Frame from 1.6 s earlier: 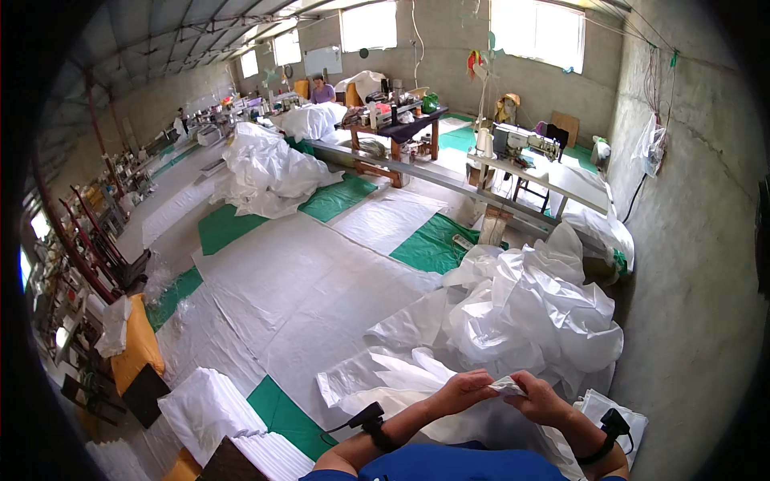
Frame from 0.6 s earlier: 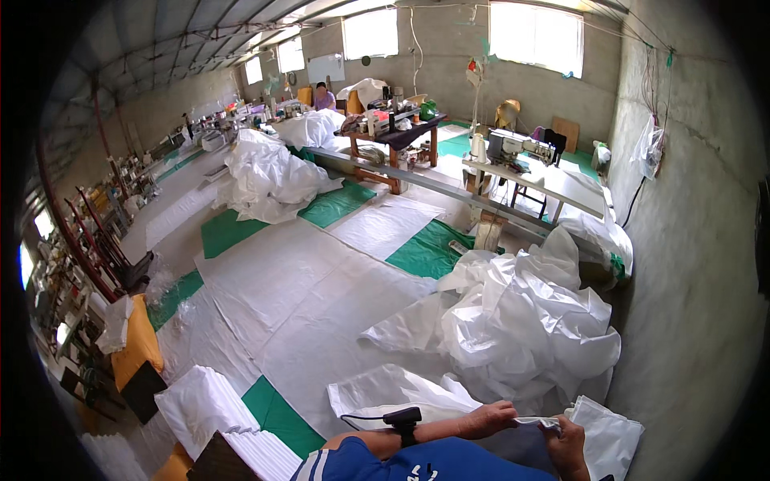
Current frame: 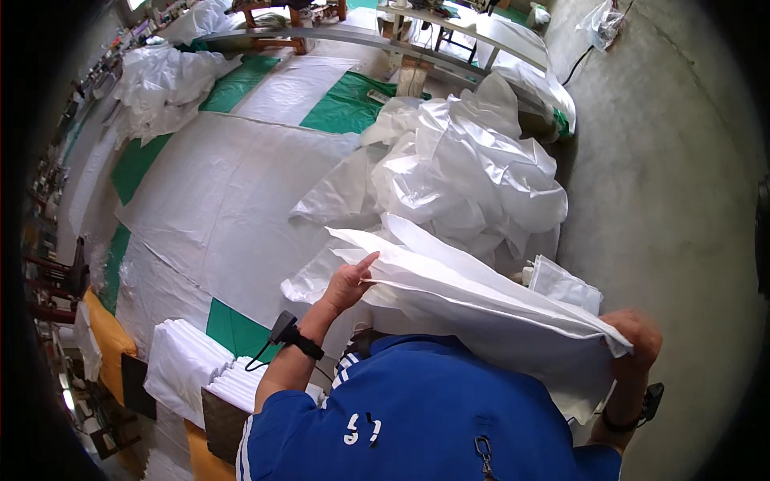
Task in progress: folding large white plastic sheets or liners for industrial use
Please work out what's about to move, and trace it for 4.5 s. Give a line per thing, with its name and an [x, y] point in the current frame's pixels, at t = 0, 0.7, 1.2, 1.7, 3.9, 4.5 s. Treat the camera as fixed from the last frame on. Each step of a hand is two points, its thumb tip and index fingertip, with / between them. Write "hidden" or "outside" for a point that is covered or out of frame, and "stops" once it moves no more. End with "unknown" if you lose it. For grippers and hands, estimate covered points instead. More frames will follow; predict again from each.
large white plastic liner: [481, 307] [527, 328] [502, 308] [525, 322] [531, 328] [467, 206]
left hand: [373, 285]/[377, 253] [399, 265]/[402, 257] [412, 240]/[419, 213] [373, 300]/[373, 293] [381, 313]/[372, 299] [257, 169]/[255, 173]
right hand: [599, 334]/[609, 325] [668, 439]/[677, 429] unknown

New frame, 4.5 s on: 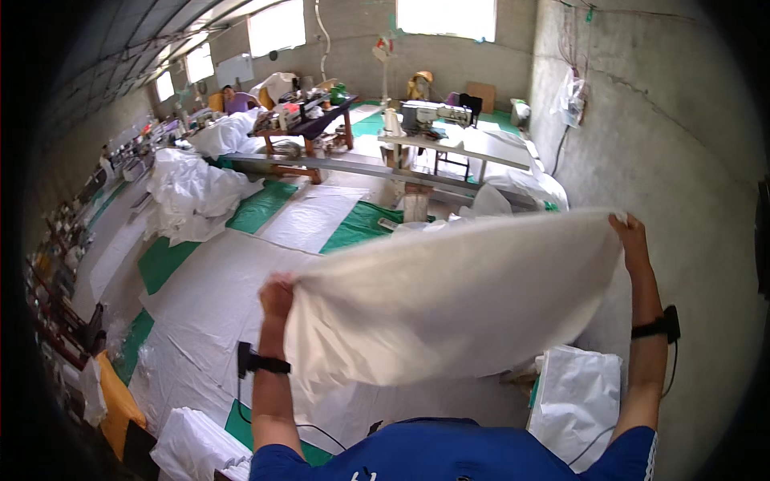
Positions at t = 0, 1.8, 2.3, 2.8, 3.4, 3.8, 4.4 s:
large white plastic liner: [451, 301] [665, 457] hidden outside [578, 477] [584, 448] [600, 438]
left hand: [286, 281]/[285, 284] [590, 243]/[591, 238] [588, 382]/[586, 382] [529, 447]/[533, 447] [523, 416]/[517, 405] [545, 377]/[542, 374] [604, 396]/[603, 393]

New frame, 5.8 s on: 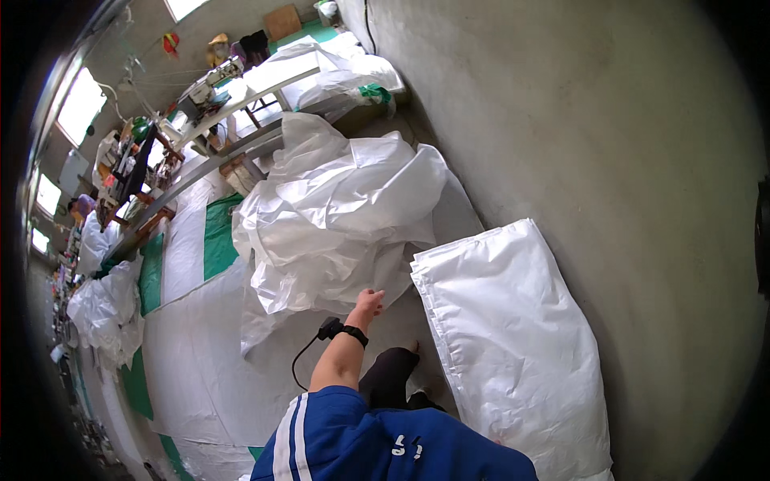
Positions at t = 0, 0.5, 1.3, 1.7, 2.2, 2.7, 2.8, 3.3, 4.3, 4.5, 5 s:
large white plastic liner: [337, 210] [337, 210] [325, 195] [255, 257] [221, 391] [235, 392] [253, 408] [236, 363] [186, 405] [159, 405] [209, 404]
left hand: [385, 292]/[376, 289] [345, 243]/[339, 241] [241, 229]/[242, 223] [114, 367]/[101, 363] unknown
right hand: [483, 445]/[497, 431] [457, 403]/[470, 393] [436, 286]/[441, 278] [363, 221]/[367, 201] [295, 377]/[296, 376] [155, 319]/[135, 294] [165, 432]/[153, 421] [116, 348]/[116, 344] [93, 236]/[100, 236] [76, 264]/[82, 263] [162, 409]/[165, 405]

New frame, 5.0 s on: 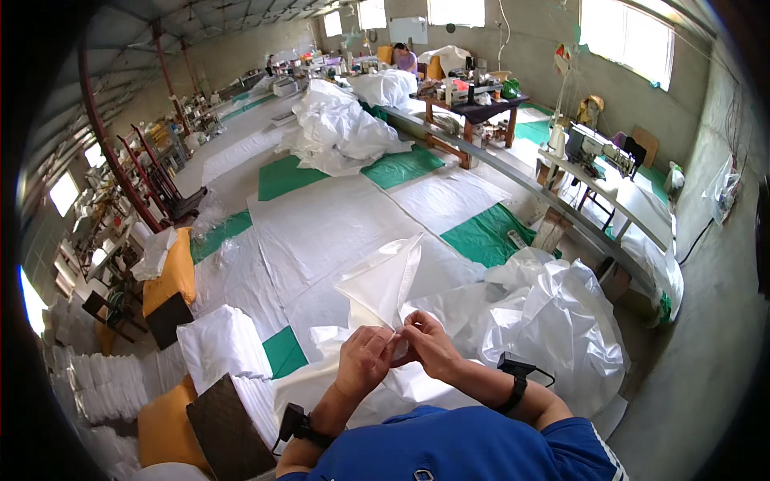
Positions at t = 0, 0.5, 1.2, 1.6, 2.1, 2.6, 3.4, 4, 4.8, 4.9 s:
large white plastic liner: [385, 337] [411, 351] [403, 338] [364, 291] [278, 254] [217, 327] [357, 349] [388, 385] [480, 336] [470, 328]
left hand: [393, 337]/[389, 331] [401, 390]/[406, 384] [310, 359]/[305, 361] [212, 263]/[212, 258] [87, 180]/[87, 156] unknown
right hand: [401, 326]/[406, 327] [413, 309]/[410, 292] [455, 266]/[449, 260] [488, 313]/[493, 243] [486, 312]/[491, 312] [373, 292]/[384, 299] [496, 256]/[494, 264] [418, 413]/[412, 410] [544, 271]/[538, 268] [519, 264]/[516, 259]

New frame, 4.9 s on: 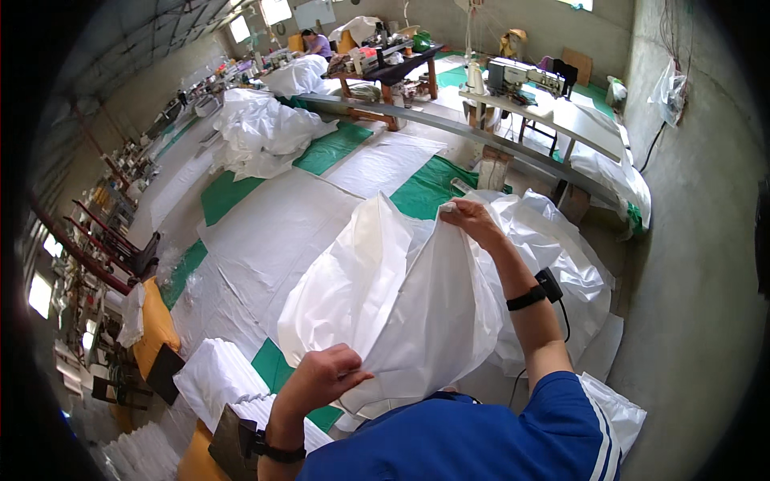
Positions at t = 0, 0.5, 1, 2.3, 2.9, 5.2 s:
large white plastic liner: [397, 301] [325, 327] [313, 343] [274, 388] [306, 385] [304, 301]
left hand: [371, 375]/[355, 369] [276, 383]/[263, 387] [171, 373]/[167, 367] [78, 396]/[90, 405] [187, 435]/[202, 443] [266, 457]/[262, 453]
right hand: [441, 217]/[438, 212] [324, 212]/[322, 213] [375, 199]/[371, 195] [444, 316]/[430, 310] [477, 223]/[462, 223] [463, 281]/[457, 281]

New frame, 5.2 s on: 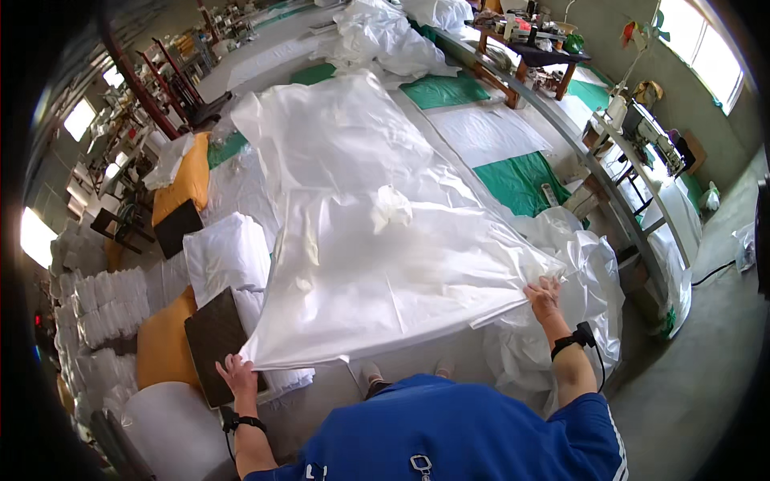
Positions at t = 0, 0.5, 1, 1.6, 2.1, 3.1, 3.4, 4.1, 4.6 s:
large white plastic liner: [379, 234] [441, 318] [469, 359] [489, 357] [479, 357] outside outside outside outside
left hand: [251, 368]/[249, 364] [366, 267]/[371, 263] [392, 305]/[394, 302] [475, 333]/[485, 313] [540, 375]/[551, 363] [479, 360]/[472, 344] [491, 320]/[499, 324] [464, 416]/[474, 406] [497, 406]/[505, 402]
right hand: [530, 294]/[525, 290] [423, 272]/[422, 269] [432, 309]/[427, 273] [518, 352]/[502, 313] [556, 380]/[565, 364] unknown

